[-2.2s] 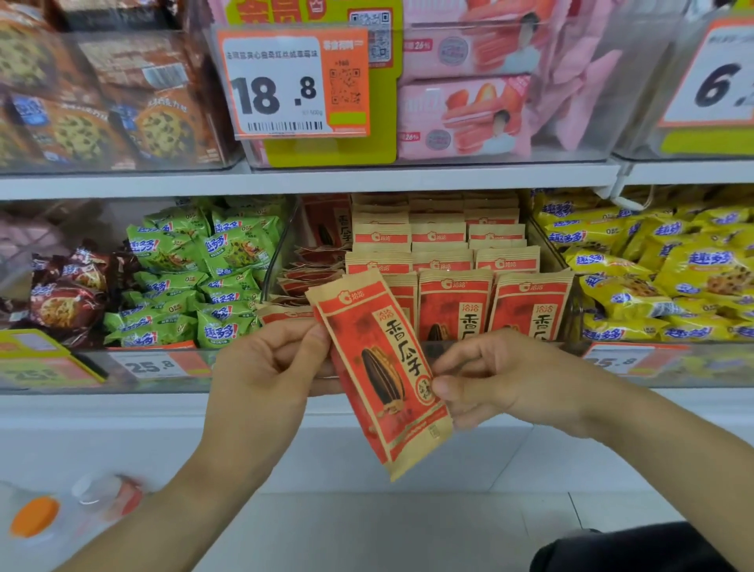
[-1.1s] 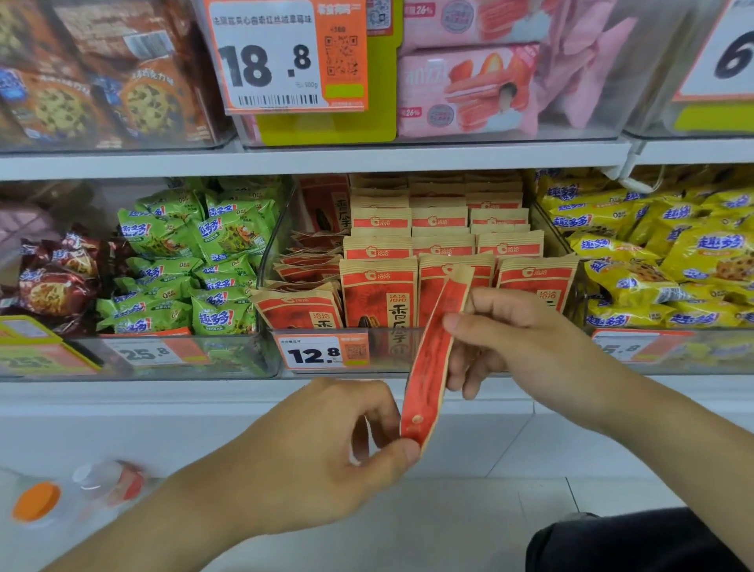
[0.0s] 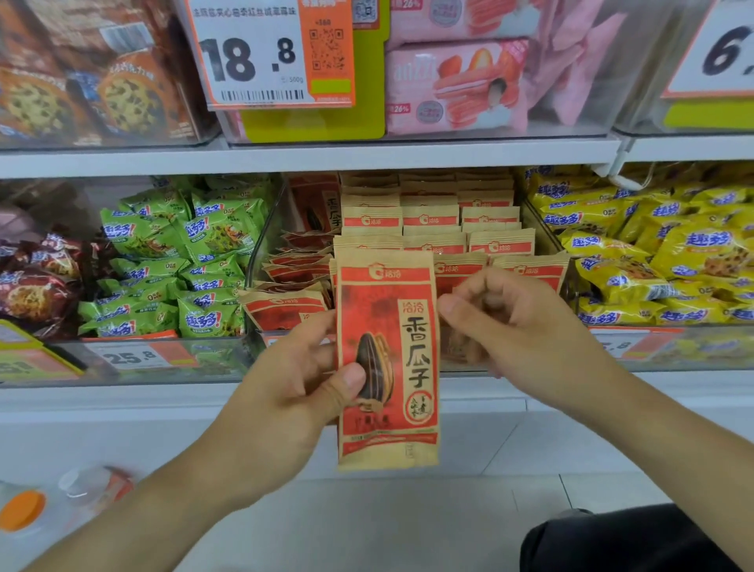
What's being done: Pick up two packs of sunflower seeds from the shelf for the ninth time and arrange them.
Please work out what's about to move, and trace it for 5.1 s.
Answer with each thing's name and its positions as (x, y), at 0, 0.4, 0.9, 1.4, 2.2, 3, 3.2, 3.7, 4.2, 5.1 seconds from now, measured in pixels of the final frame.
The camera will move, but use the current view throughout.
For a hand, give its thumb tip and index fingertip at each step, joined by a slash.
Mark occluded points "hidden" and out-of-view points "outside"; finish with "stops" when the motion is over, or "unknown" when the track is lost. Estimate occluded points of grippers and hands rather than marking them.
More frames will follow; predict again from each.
red and tan sunflower seed packs: (388, 360) (409, 374) (401, 420) (423, 338) (422, 339) (382, 362) (380, 366) (384, 412) (409, 354) (381, 350)
left hand: (362, 371)/(379, 320) (365, 356)/(348, 286) (389, 355)/(371, 378) (414, 444)/(393, 448) (431, 435)/(415, 355) (339, 326)/(376, 340) (334, 320)/(361, 331) (385, 352)/(402, 328) (419, 407)/(389, 284) (418, 423)/(419, 321)
right hand: (438, 302)/(443, 316) (446, 306)/(440, 322) (400, 359)/(403, 367) (444, 296)/(442, 306) (447, 297)/(439, 311) (433, 335)/(432, 313) (436, 328)/(429, 327) (403, 368)/(402, 362) (453, 299)/(440, 293) (419, 322)/(409, 287)

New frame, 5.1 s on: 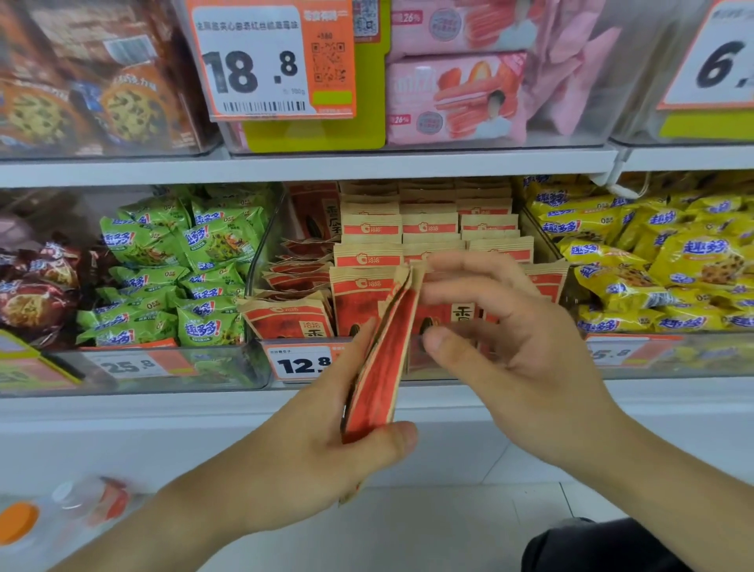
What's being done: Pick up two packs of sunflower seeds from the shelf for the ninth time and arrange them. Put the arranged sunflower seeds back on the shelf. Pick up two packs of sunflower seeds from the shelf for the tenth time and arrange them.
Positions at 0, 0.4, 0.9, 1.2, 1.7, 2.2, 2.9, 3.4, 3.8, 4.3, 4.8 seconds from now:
red and tan sunflower seed packs: (383, 360) (359, 349) (283, 302) (283, 280) (283, 292) (288, 249) (304, 287) (304, 300) stops
red and tan sunflower seed packs: (359, 302) (359, 302) (359, 302) (359, 302) (359, 302) (359, 302) (359, 302) (422, 273) (421, 391) (463, 373) (432, 357)
left hand: (420, 433)/(420, 329) (353, 387)/(358, 372) (214, 338)/(237, 274) (250, 323)/(260, 268) (252, 322)/(246, 256) (295, 312)/(300, 280) (298, 302)/(313, 276) (283, 276)/(313, 263) (378, 310)/(398, 333) (472, 382)/(465, 359) (442, 435)/(422, 356)
right hand: (421, 331)/(410, 297) (383, 352)/(397, 324) (318, 306)/(312, 289) (298, 268)/(289, 246) (324, 305)/(281, 243) (308, 271)/(286, 242) (378, 262)/(382, 261) (474, 191)/(480, 188) (441, 284)/(448, 250) (495, 321)/(479, 334) (480, 421)/(442, 330)

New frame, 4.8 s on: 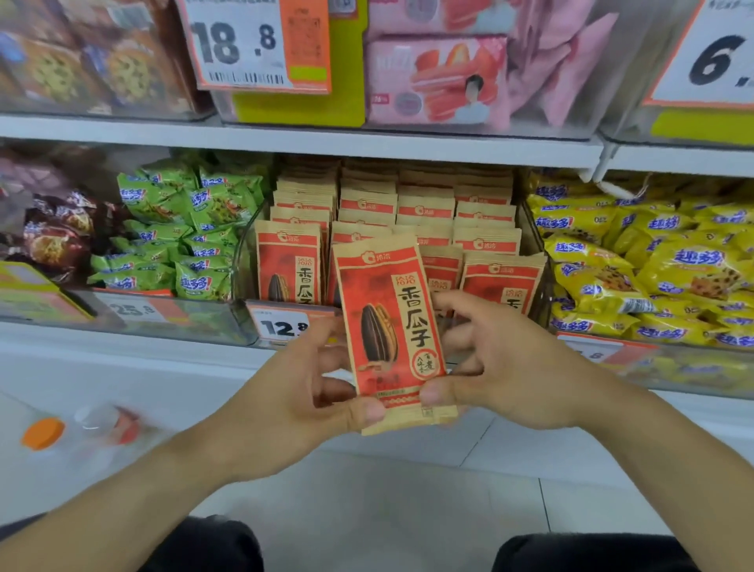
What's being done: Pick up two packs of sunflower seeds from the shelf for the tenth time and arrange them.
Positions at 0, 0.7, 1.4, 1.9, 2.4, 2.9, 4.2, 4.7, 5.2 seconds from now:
red and tan sunflower seed packs: (392, 334) (374, 397) (375, 551) outside outside (384, 518) (363, 539) (357, 528) outside
left hand: (379, 403)/(378, 331) (304, 363)/(327, 376) (351, 489)/(348, 508) (350, 473)/(340, 514) (346, 486)/(340, 527) (364, 570)/outside (330, 521)/(349, 515) (324, 489)/(345, 501) (351, 476)/(373, 470)
right hand: (421, 396)/(403, 309) (428, 505)/(381, 372) (355, 517)/(390, 549) (365, 514)/(381, 548) (359, 484)/(378, 520) (388, 450)/(394, 485) (338, 563)/(361, 569) (382, 467)/(378, 472) (357, 478)/(348, 489)

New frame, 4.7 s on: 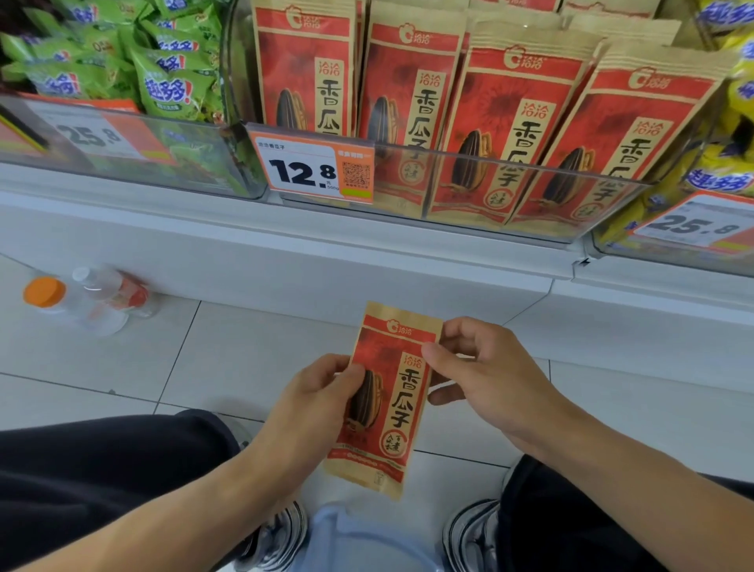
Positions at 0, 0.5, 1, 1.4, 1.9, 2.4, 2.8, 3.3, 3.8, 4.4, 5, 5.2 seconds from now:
red and tan sunflower seed packs: (384, 399) (388, 447) (392, 450) (416, 406) (379, 351) (391, 347) (395, 340) (389, 371) (390, 407) (390, 437) (391, 464) (397, 465)
left hand: (355, 364)/(378, 376) (397, 355)/(417, 349) (387, 358)/(434, 364) (438, 441)/(405, 350) (399, 356)/(366, 370) (390, 371)/(380, 343) (413, 398)/(402, 333) (373, 381)/(391, 362) (374, 364)/(348, 320) (389, 379)/(382, 320) (383, 377)/(402, 348) (384, 376)/(400, 347)
right hand: (422, 346)/(417, 350) (403, 358)/(390, 368) (400, 370)/(385, 379) (427, 330)/(415, 338) (393, 397)/(399, 391) (409, 393)/(407, 384) (412, 395)/(412, 385) (417, 372)/(419, 362) (420, 366)/(424, 356) (399, 390)/(409, 384) (391, 398)/(401, 404) (395, 392)/(405, 401)

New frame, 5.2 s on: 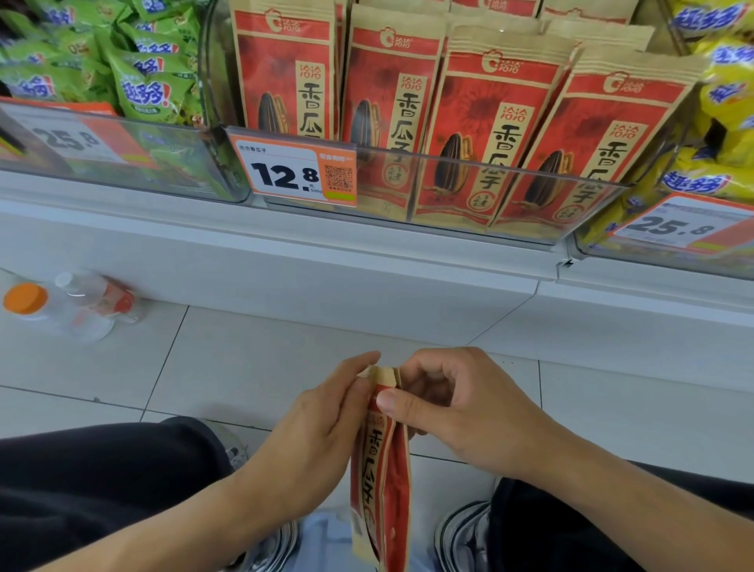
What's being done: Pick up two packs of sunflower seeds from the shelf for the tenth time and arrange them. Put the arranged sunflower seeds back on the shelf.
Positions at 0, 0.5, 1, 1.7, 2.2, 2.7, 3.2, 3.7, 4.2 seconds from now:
red and tan sunflower seed packs: (382, 469) (401, 436) (397, 408) (397, 390) (379, 396) (400, 320) (421, 26) (398, 39) (380, 131)
left hand: (368, 379)/(386, 350) (414, 424)/(391, 328) (415, 466)/(371, 317) (402, 456)/(378, 319) (429, 414)/(406, 318) (367, 355)/(383, 322) (325, 138)/outside (322, 143)/(290, 18) (319, 70)/outside
right hand: (379, 396)/(389, 405) (414, 354)/(412, 357) (398, 409)/(402, 319) (394, 403)/(399, 320) (387, 380)/(387, 320) (411, 328)/(425, 227) (421, 30)/outside (395, 37)/outside (381, 108)/(388, 62)

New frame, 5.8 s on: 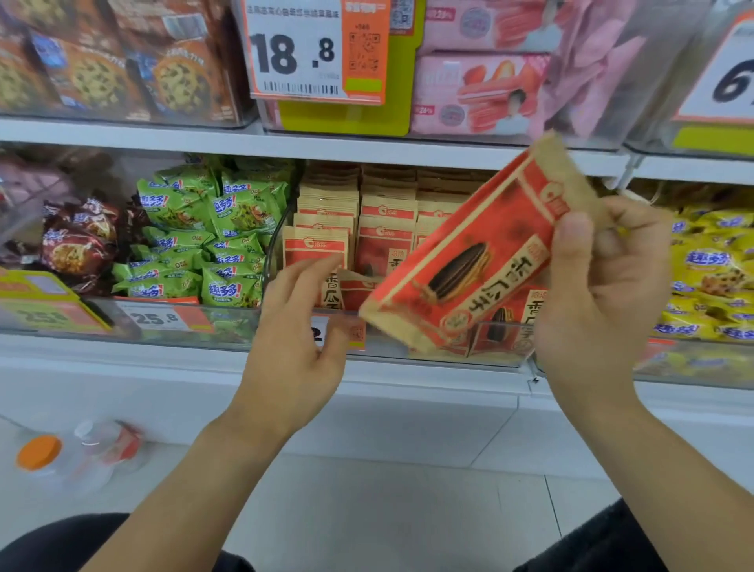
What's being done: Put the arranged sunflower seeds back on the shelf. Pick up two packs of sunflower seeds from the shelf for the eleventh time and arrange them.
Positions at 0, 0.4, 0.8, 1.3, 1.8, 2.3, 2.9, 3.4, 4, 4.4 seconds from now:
red and tan sunflower seed packs: hidden (443, 423) (440, 505) (428, 440) (418, 436) (422, 445) (429, 502) (446, 457) (442, 432) (439, 434)
left hand: (336, 315)/(346, 260) (410, 361)/(423, 379) (407, 432)/(427, 472) (403, 427)/(419, 437) (371, 412)/(401, 422) (380, 409)/(390, 422) (412, 443)/(424, 462) (442, 457)/(435, 469) (449, 494)/(453, 524) (452, 489)/(445, 506)

